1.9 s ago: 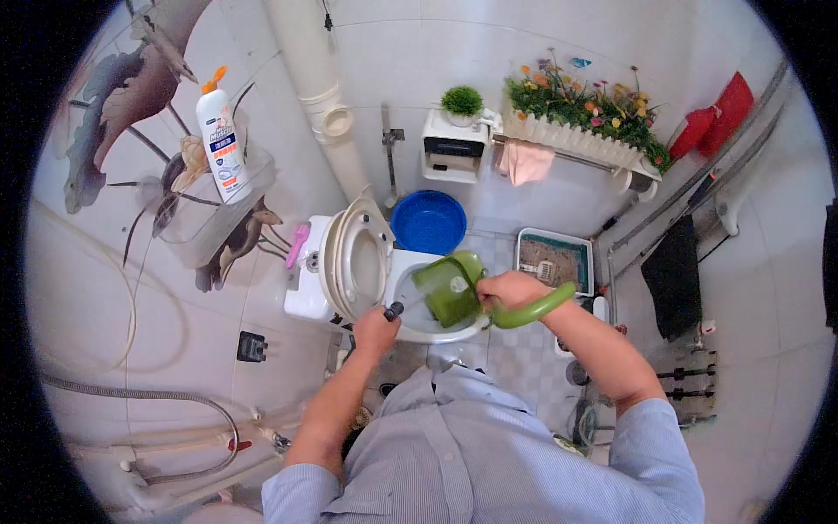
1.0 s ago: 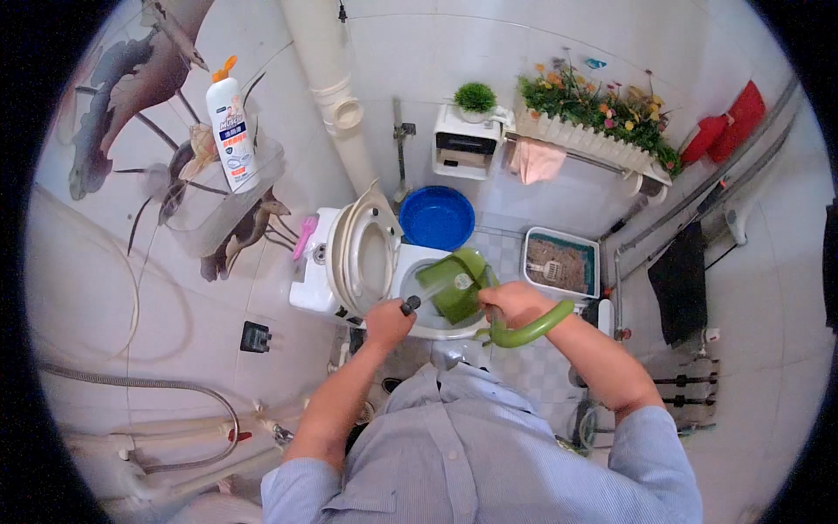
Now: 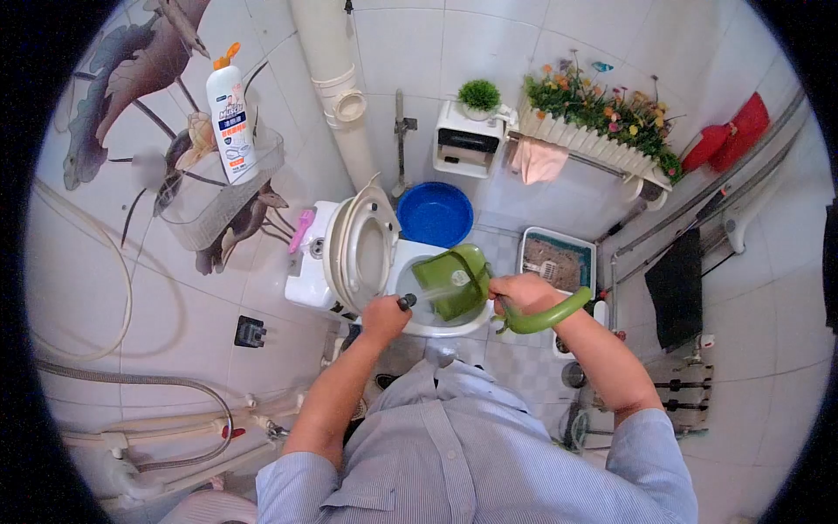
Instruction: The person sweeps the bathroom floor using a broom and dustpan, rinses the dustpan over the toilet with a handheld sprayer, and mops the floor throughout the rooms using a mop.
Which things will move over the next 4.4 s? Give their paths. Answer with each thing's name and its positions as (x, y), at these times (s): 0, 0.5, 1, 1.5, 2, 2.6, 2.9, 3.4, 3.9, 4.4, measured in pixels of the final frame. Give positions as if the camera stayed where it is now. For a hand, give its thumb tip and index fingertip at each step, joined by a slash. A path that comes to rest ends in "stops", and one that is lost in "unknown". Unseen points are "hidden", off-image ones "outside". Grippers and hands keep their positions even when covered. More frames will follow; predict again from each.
green long-handled dustpan: (456, 282) (461, 276) (471, 268) (488, 254) (466, 269) (449, 284) (449, 285) (459, 290) (552, 296) (617, 386)
black handheld sprayer: (405, 303) (391, 306) (415, 308) (412, 308) (354, 318) (247, 337) (245, 335) (251, 334) (273, 332) hidden
left hand: (406, 311)/(398, 309) (388, 313)/(381, 312) (412, 314)/(405, 314) (410, 316)/(403, 315) (361, 328)/(353, 318) (245, 339)/(245, 333) (239, 340)/(237, 332) (248, 338)/(250, 334) (273, 337)/(274, 323) (604, 373)/(593, 388)
right hand: (503, 308)/(497, 296) (501, 310)/(494, 300) (513, 312)/(509, 303) (528, 311)/(523, 300) (525, 312)/(522, 306) (516, 306)/(515, 307) (522, 316)/(518, 309) (518, 310)/(523, 312) (610, 318)/(612, 318) (582, 386)/(586, 381)

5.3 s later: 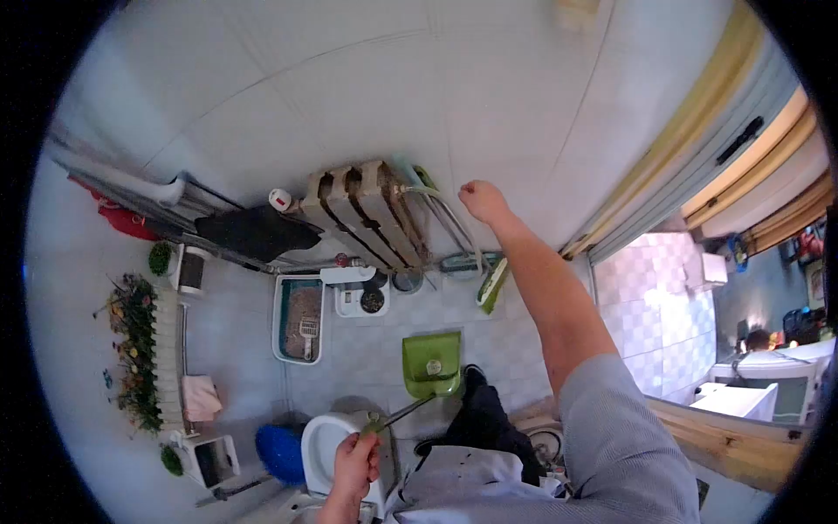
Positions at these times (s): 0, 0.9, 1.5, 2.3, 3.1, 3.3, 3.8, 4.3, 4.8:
green long-handled dustpan: (432, 365) (440, 355) (523, 347) (543, 355) (575, 327) (567, 355) (541, 423) (486, 451) (445, 491)
green broom: (492, 278) (478, 248) (536, 308) (533, 344) (568, 320) (576, 349) (549, 419) (473, 501) outside
left hand: (371, 438)/(375, 446) (383, 399)/(385, 413) (503, 362)/(500, 379) (563, 352)/(550, 367) (614, 352)/(603, 360) (603, 357)/(592, 364) (573, 443)/(561, 449) (537, 507)/(530, 495) (571, 308)/(566, 305)
right hand: (463, 191)/(466, 187) (464, 200)/(467, 194) (574, 352)/(582, 329) (603, 419)/(616, 401) (589, 462)/(590, 456) (606, 415)/(614, 412) (564, 461)/(575, 466) outside outside

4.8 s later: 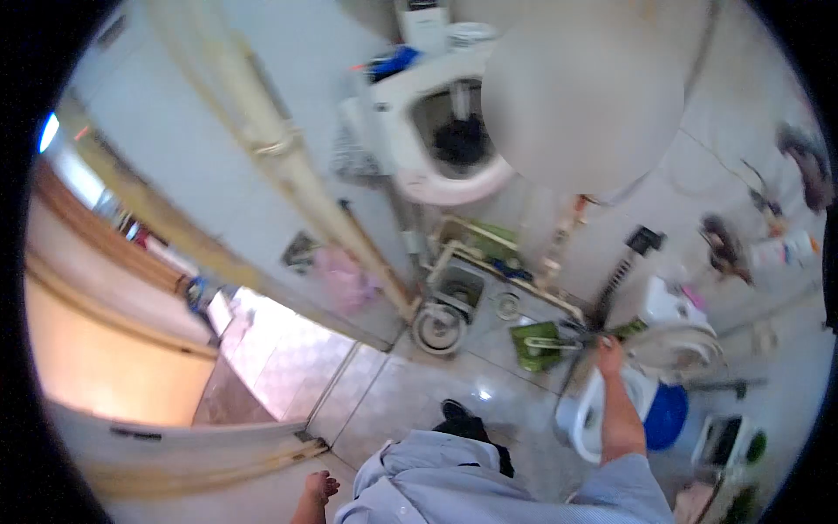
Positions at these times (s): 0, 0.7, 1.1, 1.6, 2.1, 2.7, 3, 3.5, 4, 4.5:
green long-handled dustpan: (537, 346) (555, 340) stops
green broom: (580, 342) (582, 342) (544, 366) stops
spin mop with round head: (399, 216) (399, 216) (399, 216) (399, 216) (399, 216) (404, 208) (396, 216) (374, 230) (266, 245) (215, 364)
left hand: (329, 470)/(332, 472) (348, 468)/(349, 469) (315, 435)/(318, 435) (336, 462)/(339, 464) (341, 472)/(345, 472) (342, 488)/(346, 488) (346, 480)/(351, 480) (344, 481)/(349, 483) (341, 473)/(345, 475) (299, 457)/(306, 453)
right hand: (601, 343)/(606, 338) (604, 339)/(609, 335) outside unknown

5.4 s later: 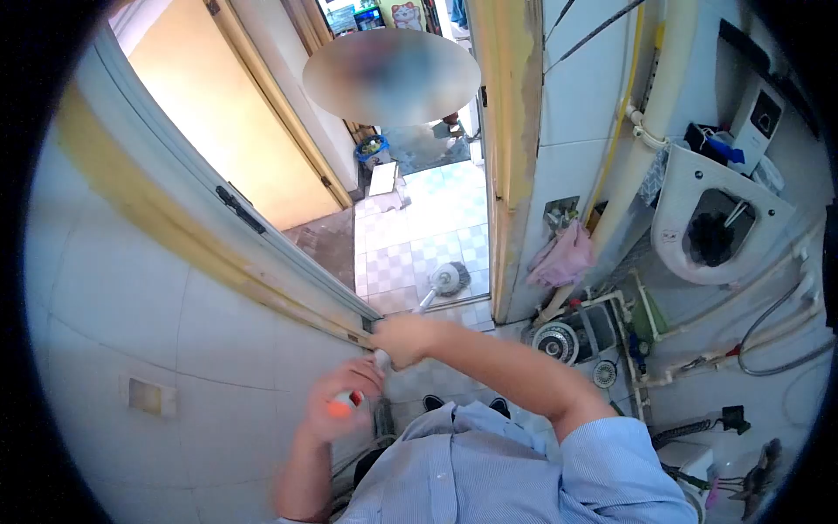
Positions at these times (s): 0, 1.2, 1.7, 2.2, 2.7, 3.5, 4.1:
spin mop with round head: (409, 321) (385, 276) (387, 193) (380, 157) (411, 145) (391, 145) (367, 107)
left hand: (373, 412)/(372, 396) (334, 290)/(336, 288) (360, 182)/(359, 179) (346, 110)/(349, 114) (374, 102)/(374, 109) (327, 89)/(327, 99) (337, 56)/(336, 58)
right hand: (400, 363)/(382, 347) (370, 289)/(372, 291) (384, 187)/(383, 196) (378, 146)/(379, 148) (410, 138)/(411, 140) (395, 148)/(395, 151) (369, 104)/(368, 106)

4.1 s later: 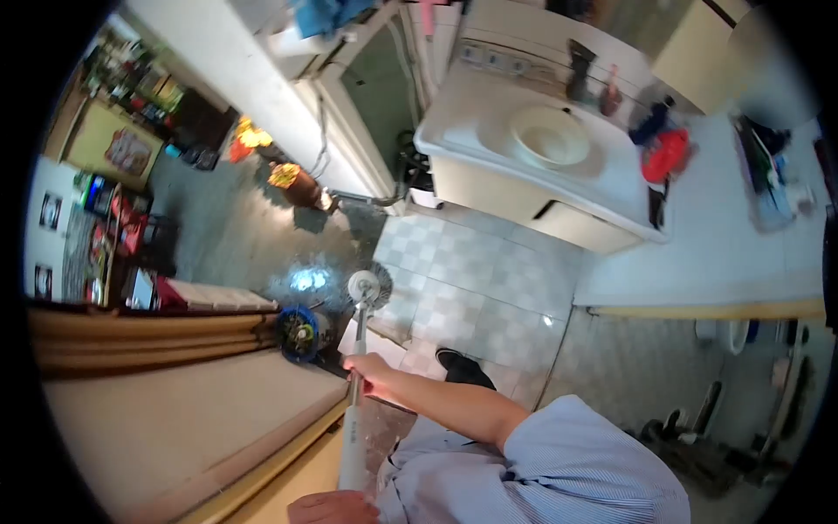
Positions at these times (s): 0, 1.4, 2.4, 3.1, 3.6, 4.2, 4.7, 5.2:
spin mop with round head: (357, 373) outside outside outside outside (362, 512) (416, 488) (430, 500)
small white stool: (376, 346) (376, 346) (376, 346) (376, 346) (376, 346) (391, 473) (439, 452) (504, 465)
right hand: (345, 363)/(351, 368) (370, 483)/(368, 489) (433, 498)/(433, 506) (339, 508)/(346, 515) (348, 476)/(356, 485) (364, 450)/(369, 457) (432, 418)/(436, 423) (448, 436)/(449, 437)

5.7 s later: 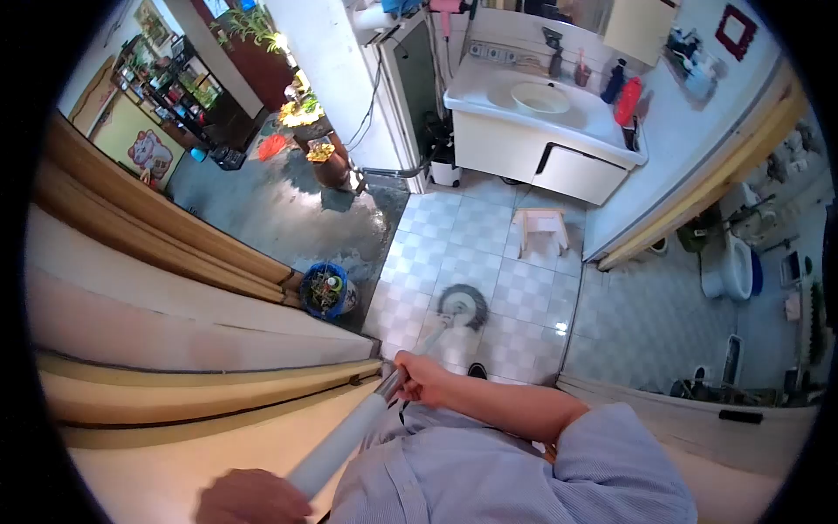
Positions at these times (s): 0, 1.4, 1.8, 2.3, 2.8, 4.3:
spin mop with round head: (397, 379) (511, 375) (567, 370) (555, 377) (614, 309) (677, 263)
left hand: outside (453, 479)/(429, 492) (489, 501)/(450, 511) (503, 395)/(491, 406) (611, 351)/(601, 348) (698, 247)/(689, 246)
right hand: (396, 360)/(399, 371) (489, 350)/(488, 363) (538, 337)/(536, 348) (554, 355)/(552, 359) (599, 299)/(598, 301) (653, 260)/(651, 264)

